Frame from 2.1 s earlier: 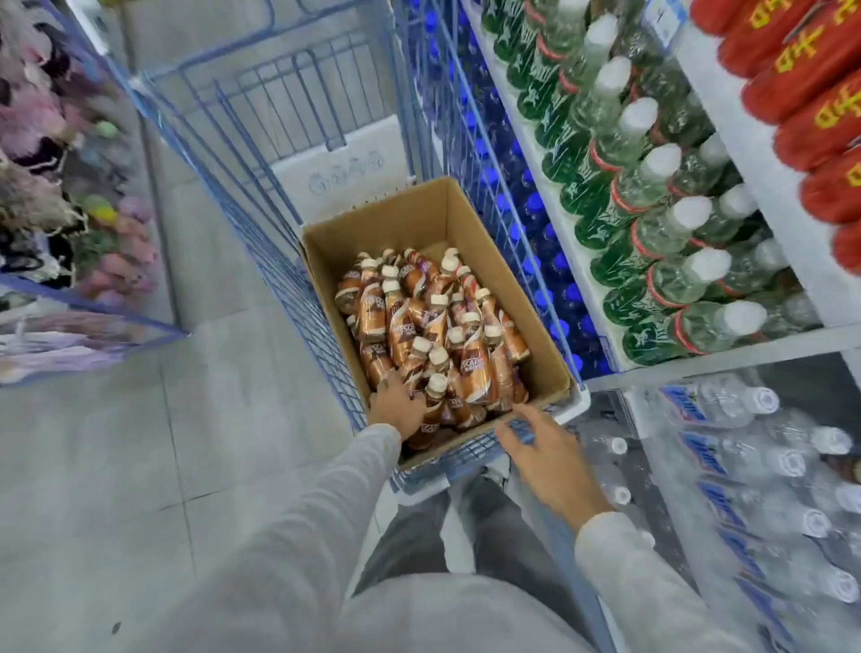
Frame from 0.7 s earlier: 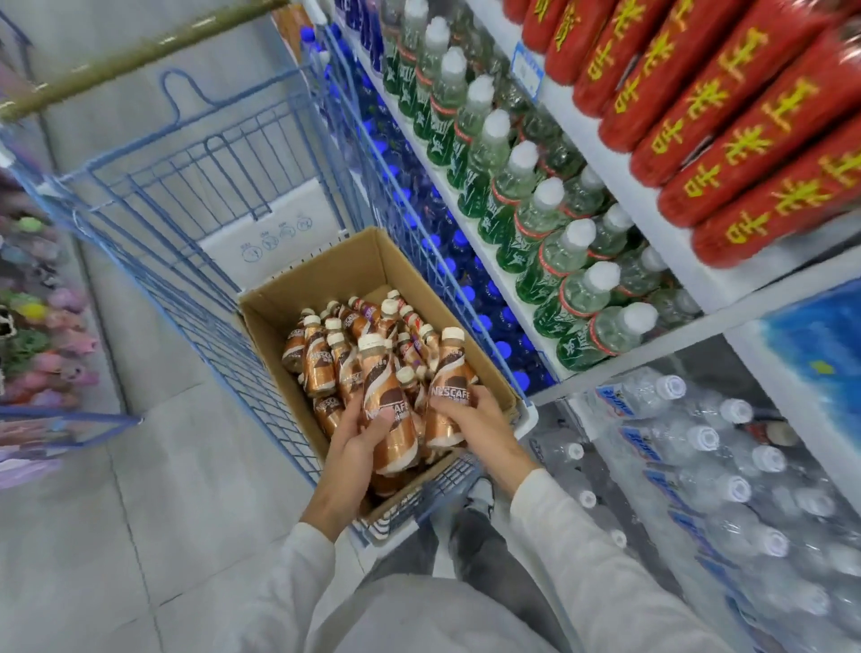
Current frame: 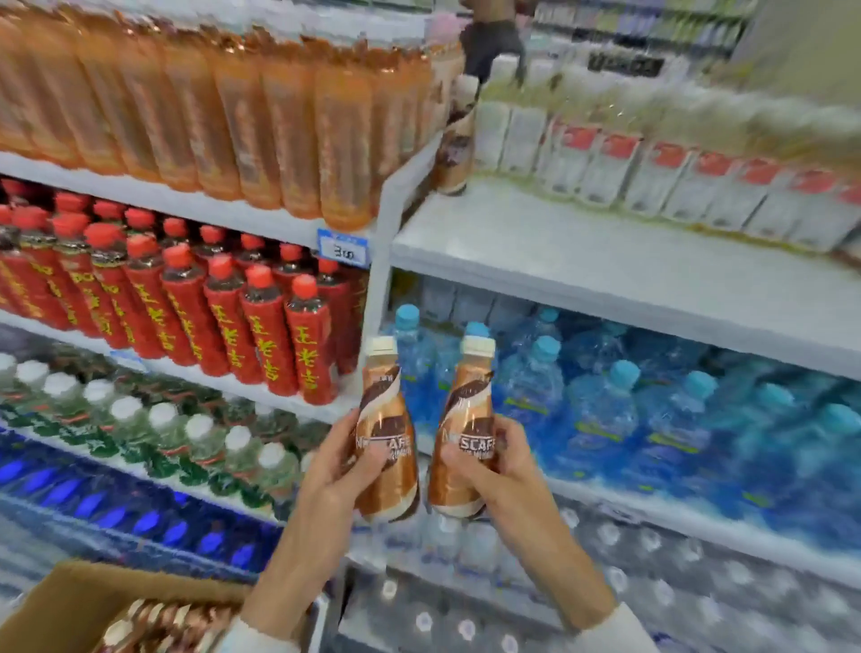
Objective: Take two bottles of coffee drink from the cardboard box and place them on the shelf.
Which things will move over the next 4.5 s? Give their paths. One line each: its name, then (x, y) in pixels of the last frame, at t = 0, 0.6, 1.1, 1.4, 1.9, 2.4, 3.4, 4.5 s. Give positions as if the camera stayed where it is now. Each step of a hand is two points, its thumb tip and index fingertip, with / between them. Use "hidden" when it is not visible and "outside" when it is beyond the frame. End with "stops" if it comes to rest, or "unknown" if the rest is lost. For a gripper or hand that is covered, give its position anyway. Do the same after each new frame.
brown Nescafe coffee bottle: (385, 434) (651, 205) (615, 208) (619, 205) (617, 204) (583, 192) (501, 141) (499, 139)
brown Nescafe coffee bottle: (464, 431) (721, 211) (667, 219) (668, 217) (672, 214) (635, 198) (537, 149) (535, 146)
left hand: (413, 440)/(398, 408) (627, 233)/(627, 191) (604, 236)/(601, 194) (617, 261)/(569, 213) (613, 260)/(585, 219) (578, 238)/(549, 209) (506, 185)/(482, 176) (507, 186)/(475, 176)
right hand: (458, 454)/(474, 417) (668, 238)/(703, 207) (625, 255)/(663, 223) (624, 260)/(677, 226) (628, 261)/(662, 228) (590, 240)/(624, 219) (514, 190)/(537, 174) (514, 186)/(556, 170)

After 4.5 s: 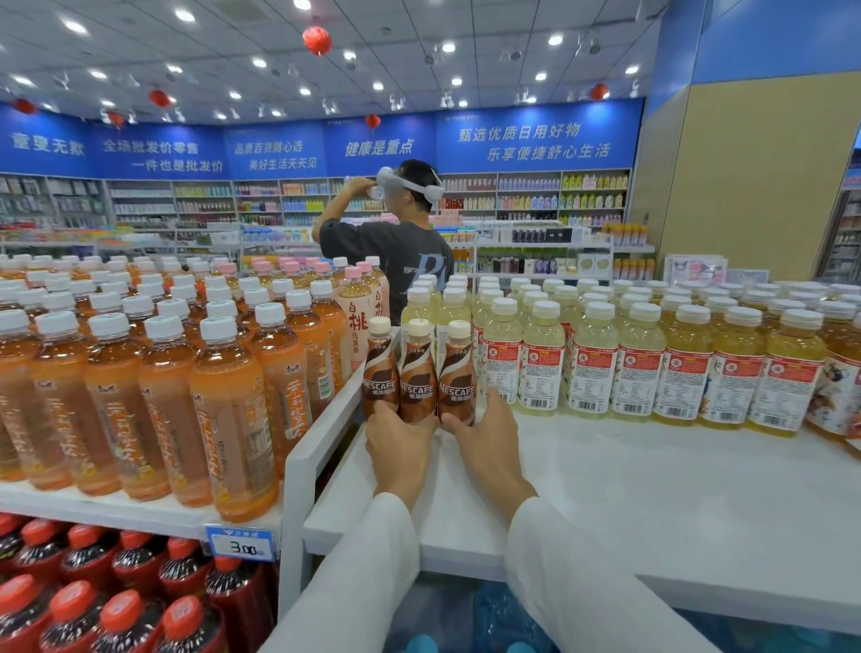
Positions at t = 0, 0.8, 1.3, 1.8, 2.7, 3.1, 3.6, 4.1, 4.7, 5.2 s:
brown Nescafe coffee bottle: hidden hidden hidden outside outside outside hidden outside outside (589, 465)
brown Nescafe coffee bottle: hidden hidden hidden outside outside outside outside outside outside (660, 481)
left hand: (438, 414)/(403, 405) outside unknown
right hand: (445, 413)/(487, 384) outside outside outside outside outside outside outside outside (651, 517)/(662, 486)

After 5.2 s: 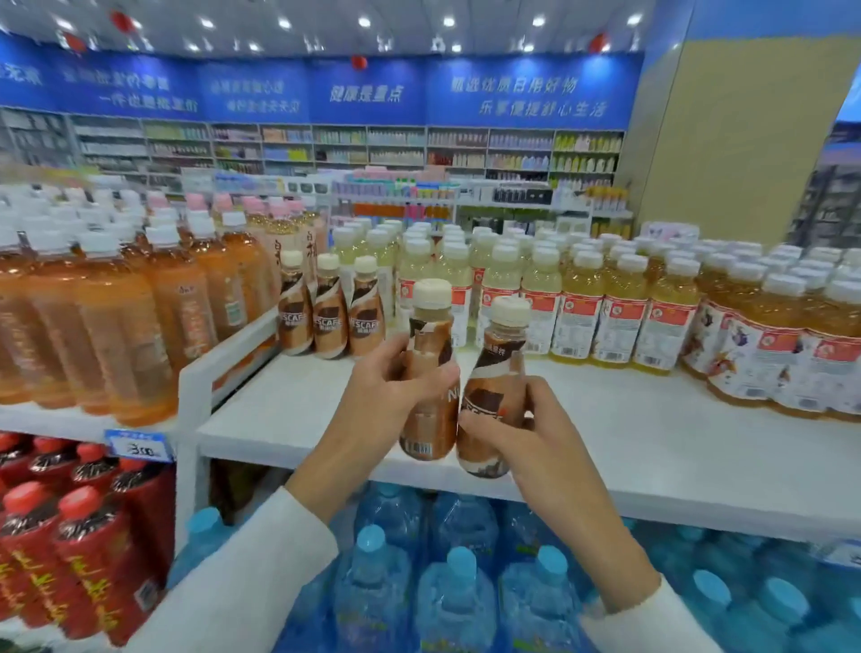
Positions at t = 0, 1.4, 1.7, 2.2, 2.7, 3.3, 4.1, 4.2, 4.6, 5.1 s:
brown Nescafe coffee bottle: (429, 373) (431, 374) (430, 374) (429, 369) (406, 320) (403, 313) stops
brown Nescafe coffee bottle: (494, 389) (481, 378) (480, 378) (478, 373) (445, 325) (438, 317) stops
left hand: (455, 366)/(451, 342) (425, 424)/(426, 381) (446, 432)/(410, 383) (446, 416)/(410, 385) (416, 357)/(394, 346) (410, 348)/(387, 336) (409, 348)/(384, 343) (406, 353)/(384, 348) (374, 408)/(367, 395) outside
right hand: (464, 412)/(485, 389) (462, 434)/(486, 380) (458, 428)/(490, 388) (456, 420)/(488, 391) (429, 362)/(456, 344) (424, 354)/(451, 335) (426, 366)/(461, 335) (436, 382)/(468, 352) (466, 431)/(474, 406) outside

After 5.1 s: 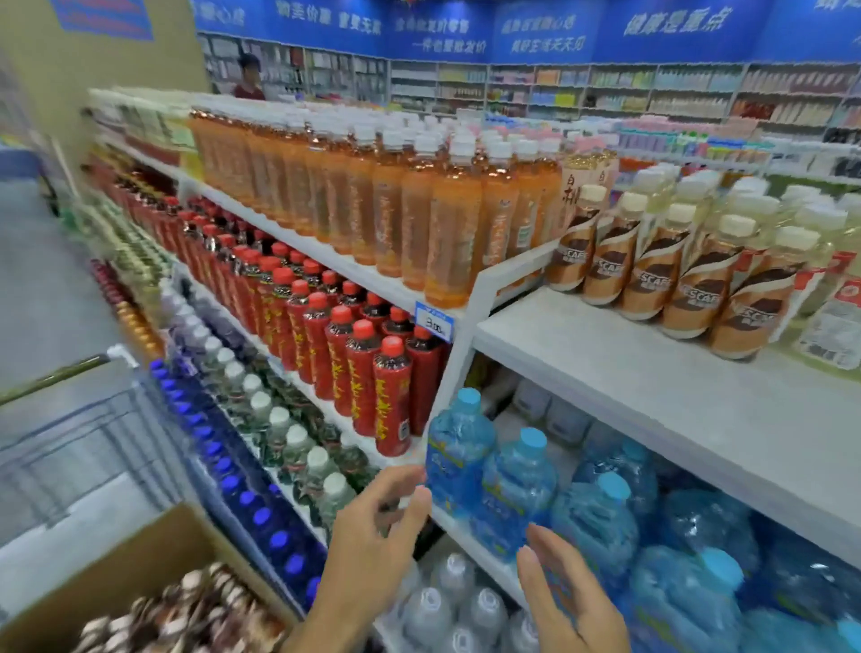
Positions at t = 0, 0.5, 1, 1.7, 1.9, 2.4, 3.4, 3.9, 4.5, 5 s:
brown Nescafe coffee bottle: hidden hidden outside outside outside outside (402, 440) (656, 320) (678, 330) (675, 333)
brown Nescafe coffee bottle: hidden hidden outside outside outside outside (491, 461) (783, 367) (773, 361) (768, 365)
left hand: (416, 492)/(422, 474) (191, 614)/(195, 599) outside outside outside outside (427, 479)/(420, 456) (672, 360)/(650, 341) (680, 380)/(670, 330) (653, 383)/(651, 328)
right hand: (499, 564)/(506, 536) (302, 605)/(299, 590) outside/(209, 652) outside outside outside/(240, 649) (466, 477)/(505, 461) (740, 372)/(787, 371) (723, 377)/(780, 365) (722, 415)/(784, 368)

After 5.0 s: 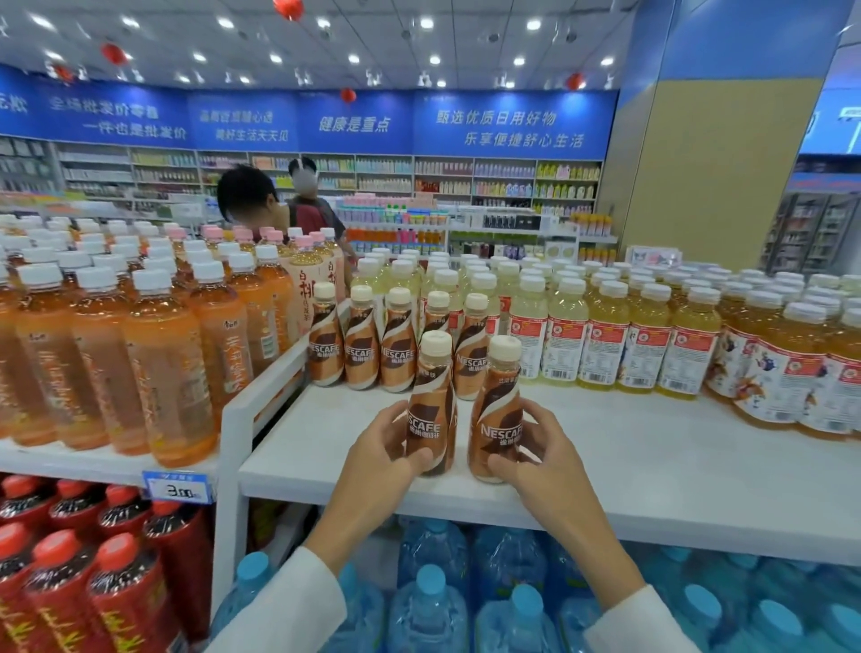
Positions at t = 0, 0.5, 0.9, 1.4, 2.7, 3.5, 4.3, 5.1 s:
brown Nescafe coffee bottle: (430, 405) (434, 405) (421, 401) (320, 365) (310, 347) stops
brown Nescafe coffee bottle: (496, 411) (490, 410) (470, 406) (361, 369) (353, 352) stops
left hand: (431, 456)/(413, 404) (448, 452)/(417, 415) (437, 444)/(403, 410) (336, 400)/(310, 380) (322, 380)/(285, 369) (315, 399)/(283, 384) outside unknown
right hand: (485, 463)/(506, 406) (467, 457)/(511, 412) (455, 454)/(484, 416) (349, 406)/(373, 377) (339, 388)/(373, 359) (353, 404)/(384, 378) outside outside

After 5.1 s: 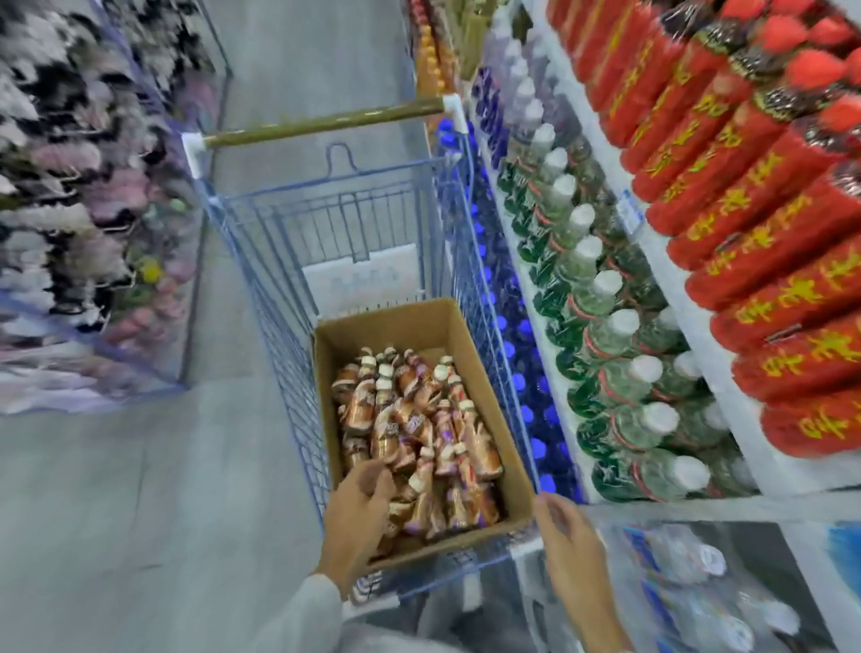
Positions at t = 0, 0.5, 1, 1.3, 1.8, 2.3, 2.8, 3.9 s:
brown Nescafe coffee bottle: (386, 423) (384, 411) (389, 423) (359, 430) (303, 453) (377, 411) (787, 562) hidden
brown Nescafe coffee bottle: (361, 401) (361, 401) (361, 401) (361, 401) (363, 391) (452, 404) outside hidden
left hand: (388, 474)/(391, 464) (399, 426)/(369, 439) (408, 439)/(384, 449) (379, 449)/(362, 447) (328, 472)/(308, 469) (408, 443)/(388, 437) (802, 634)/(754, 590) unknown
right hand: (535, 500)/(533, 499) (498, 486)/(496, 481) (486, 477)/(485, 474) (419, 424)/(423, 427) (336, 402)/(383, 399) (435, 419)/(466, 411) (855, 648)/outside unknown

